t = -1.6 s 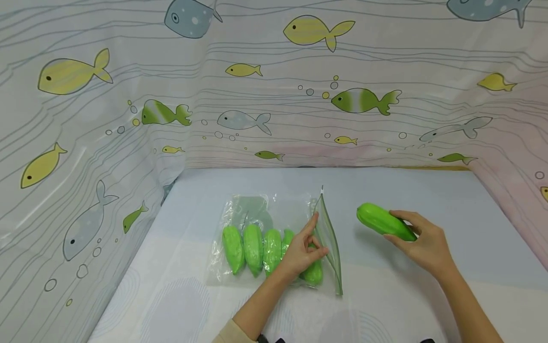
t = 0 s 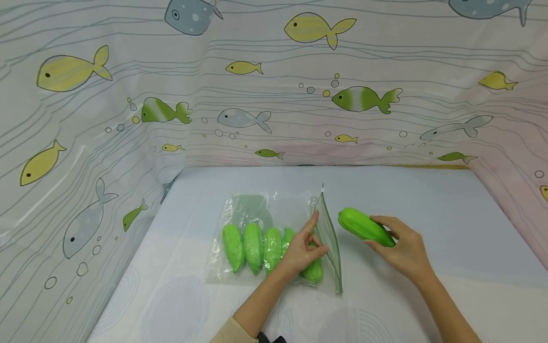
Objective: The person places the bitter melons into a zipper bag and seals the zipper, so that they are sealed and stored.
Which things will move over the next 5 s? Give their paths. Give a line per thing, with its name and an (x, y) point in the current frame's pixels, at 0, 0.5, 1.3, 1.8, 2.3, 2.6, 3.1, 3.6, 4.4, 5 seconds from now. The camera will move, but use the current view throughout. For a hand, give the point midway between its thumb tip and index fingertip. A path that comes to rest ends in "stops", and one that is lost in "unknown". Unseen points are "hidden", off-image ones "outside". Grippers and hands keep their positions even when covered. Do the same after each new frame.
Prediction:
green bitter melon: (366, 228) (358, 231) (348, 233) (342, 236) (338, 241) (334, 251) (331, 253) (322, 257) (319, 253) (319, 253)
right hand: (367, 234) (359, 236) (349, 239) (342, 243) (336, 246) (335, 245) (336, 252) (335, 246) stops

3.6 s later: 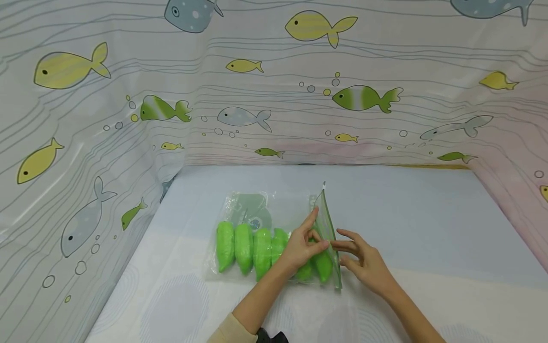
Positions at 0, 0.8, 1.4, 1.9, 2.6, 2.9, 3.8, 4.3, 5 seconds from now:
left hand: (318, 226) (322, 227) (318, 219) (317, 218) (331, 243) (330, 250) (321, 247) (305, 240) (252, 239)
right hand: (335, 245) (331, 244) (335, 246) (337, 245) (333, 247) (333, 246) (334, 255) (333, 276) (331, 283)

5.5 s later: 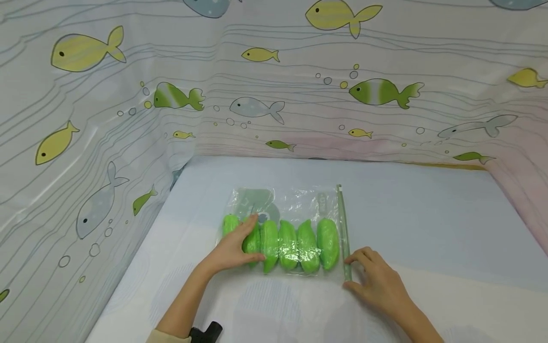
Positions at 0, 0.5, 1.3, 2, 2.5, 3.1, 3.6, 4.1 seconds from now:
green bitter melon: (328, 243) (329, 236) (334, 223) (344, 219) (345, 216) (344, 216) (340, 212) (334, 210)
clear zipper bag of bitter melons: (283, 231) (285, 229) (293, 232) (303, 240) (304, 240) (305, 241) (308, 249) (310, 255)
left hand: (256, 237) (261, 243) (271, 260) (292, 278) (291, 269) (259, 232) (258, 248) (259, 270)
right hand: (341, 277) (348, 265) (360, 243) (356, 242) (353, 246) (344, 251) (343, 250) (346, 243)

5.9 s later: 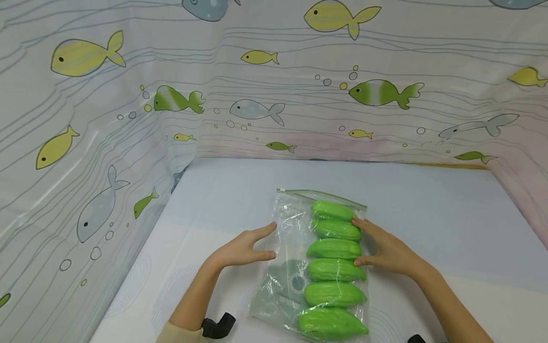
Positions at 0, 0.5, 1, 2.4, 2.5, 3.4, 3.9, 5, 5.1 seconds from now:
left hand: (271, 240) (274, 227) (276, 214) (278, 197) (278, 195) (280, 188) (279, 187) (276, 193) (276, 194)

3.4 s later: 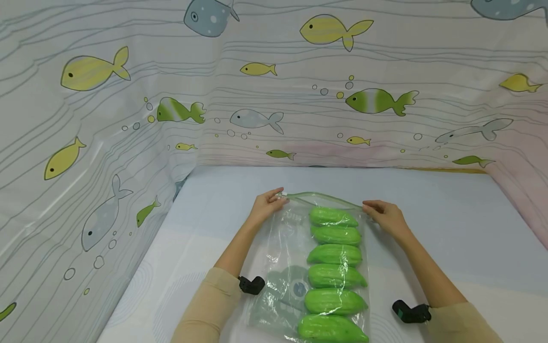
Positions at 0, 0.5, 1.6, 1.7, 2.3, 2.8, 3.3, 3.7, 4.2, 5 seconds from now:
right hand: (361, 205) (358, 205) (362, 214) (362, 214) (364, 216) (362, 214) (354, 208) (342, 206) (324, 204) (305, 202)

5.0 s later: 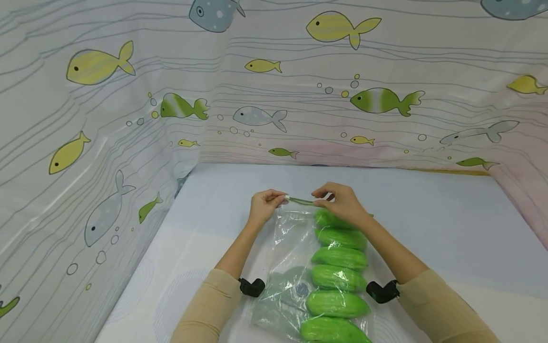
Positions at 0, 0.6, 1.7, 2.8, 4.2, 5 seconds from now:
right hand: (308, 201) (293, 199) (289, 199) (296, 203) (306, 207) (312, 208)

